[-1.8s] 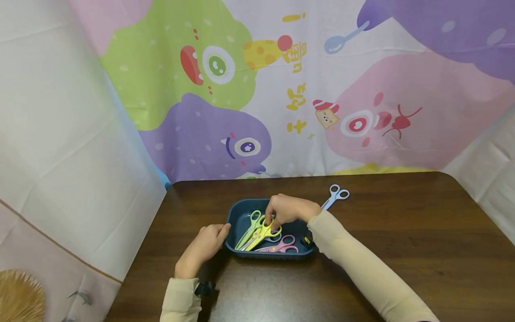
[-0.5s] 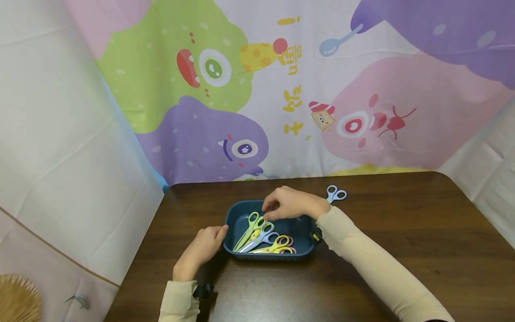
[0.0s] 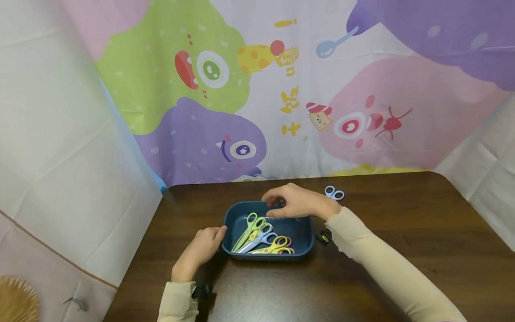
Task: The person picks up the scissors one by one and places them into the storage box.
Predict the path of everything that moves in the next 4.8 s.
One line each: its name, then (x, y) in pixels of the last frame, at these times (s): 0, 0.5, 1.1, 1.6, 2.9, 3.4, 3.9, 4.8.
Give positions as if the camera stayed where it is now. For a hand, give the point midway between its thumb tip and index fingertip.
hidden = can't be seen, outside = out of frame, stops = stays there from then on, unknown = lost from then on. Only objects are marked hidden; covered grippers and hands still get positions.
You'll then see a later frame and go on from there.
right hand: (262, 206) (265, 199) (276, 193) (291, 187) (319, 183) (323, 190) (326, 192) (328, 196)

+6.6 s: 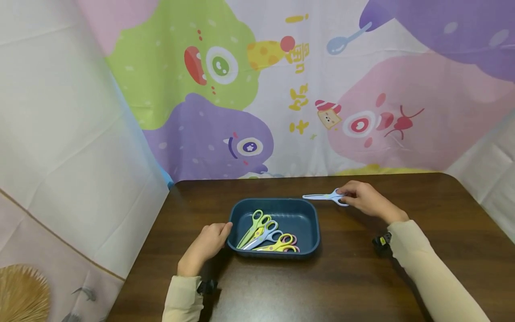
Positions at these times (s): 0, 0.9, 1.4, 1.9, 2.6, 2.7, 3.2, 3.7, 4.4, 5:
light blue scissors: (329, 197) (322, 189) (311, 189) (296, 197) (283, 211) (281, 212) (267, 216) (263, 222) (265, 232) (265, 235)
right hand: (333, 195) (323, 186) (314, 185) (301, 192) (287, 205) (285, 206) (274, 208) (270, 213) (269, 222) (269, 225)

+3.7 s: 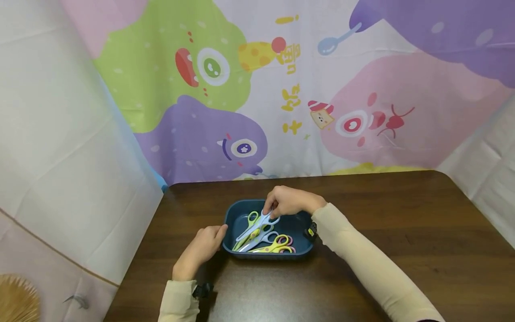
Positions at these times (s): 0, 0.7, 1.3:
light blue scissors: (258, 224) (260, 233) (260, 236)
right hand: (265, 214) (264, 223) (264, 226)

